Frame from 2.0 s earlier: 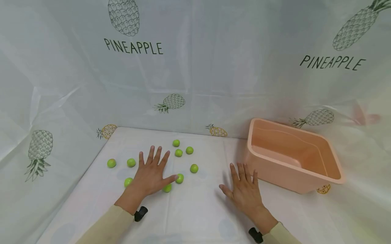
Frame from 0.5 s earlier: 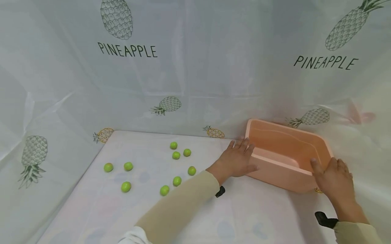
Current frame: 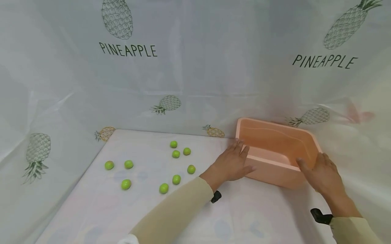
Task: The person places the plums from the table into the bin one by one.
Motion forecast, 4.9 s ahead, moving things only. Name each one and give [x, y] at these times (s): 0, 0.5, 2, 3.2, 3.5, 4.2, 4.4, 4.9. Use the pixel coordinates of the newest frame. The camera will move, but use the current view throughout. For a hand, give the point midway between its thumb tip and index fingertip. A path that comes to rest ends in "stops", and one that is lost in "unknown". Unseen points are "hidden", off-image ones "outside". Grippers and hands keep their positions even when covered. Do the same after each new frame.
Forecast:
peach plastic bin: [278, 153] [257, 152] [246, 162] [248, 170] stops
left hand: [254, 158] [235, 166] [220, 168] [213, 163] [213, 164] [210, 163] unknown
right hand: [317, 158] [294, 156] [286, 156] [284, 157] stops

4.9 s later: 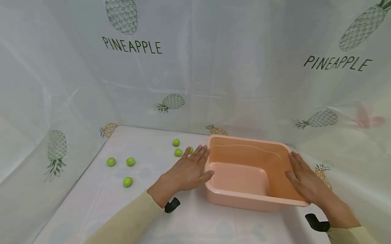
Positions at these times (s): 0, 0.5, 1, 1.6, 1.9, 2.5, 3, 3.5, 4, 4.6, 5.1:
green plum: [111, 162] [111, 162] [111, 162] [111, 162] [111, 162] [111, 162] [110, 164] [110, 163] [114, 155] [123, 143] [132, 137]
left hand: [212, 162] [205, 165] [206, 166] [137, 159] [108, 162] [106, 165] [105, 166] [105, 166] [108, 157] [116, 145] [124, 139]

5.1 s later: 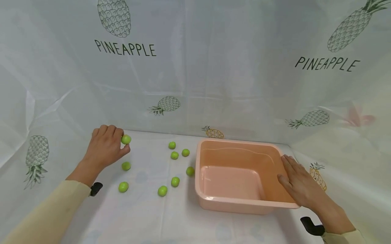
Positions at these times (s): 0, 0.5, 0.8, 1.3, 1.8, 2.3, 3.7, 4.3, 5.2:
green plum: [126, 140] [148, 135] [171, 135] [203, 141] [238, 153] [250, 158] [248, 171] [233, 186] [233, 186]
left hand: [119, 142] [142, 135] [167, 136] [200, 140] [234, 150] [249, 158] [248, 169] [245, 165] [203, 157]

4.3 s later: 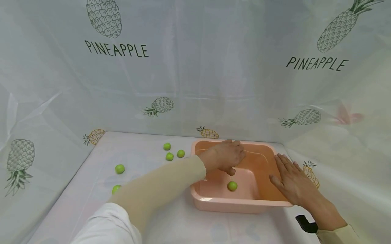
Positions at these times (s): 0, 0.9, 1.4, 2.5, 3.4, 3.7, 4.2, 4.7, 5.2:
green plum: [117, 189] hidden hidden [117, 189] [168, 153] [197, 154] [214, 159] [216, 166] [213, 168]
left hand: [239, 165] [197, 158] [160, 151] [113, 193] [165, 155] [192, 155] [212, 160] [216, 167] [212, 170]

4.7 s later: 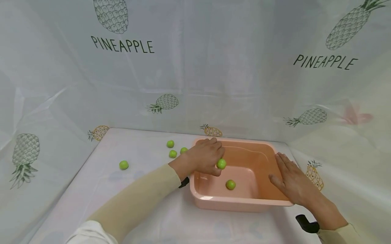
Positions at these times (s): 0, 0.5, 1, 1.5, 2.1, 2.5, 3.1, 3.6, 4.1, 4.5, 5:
green plum: [221, 164] [218, 166] [213, 166] [214, 166] [214, 166] [213, 166] [212, 166] [201, 173] stops
left hand: [221, 165] [216, 168] [211, 167] [211, 167] [210, 166] [210, 166] [210, 166] [210, 166] [185, 145] [138, 148] [122, 162]

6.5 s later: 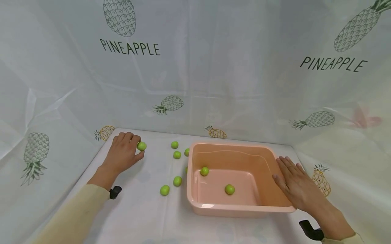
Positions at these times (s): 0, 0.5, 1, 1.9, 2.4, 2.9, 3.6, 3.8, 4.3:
green plum: [142, 146] [158, 142] [182, 144] [219, 171] [220, 177] [217, 179] [211, 181] stops
left hand: [137, 149] [155, 143] [180, 147] [219, 173] [219, 180] [219, 179] [218, 171] [209, 159] [166, 157]

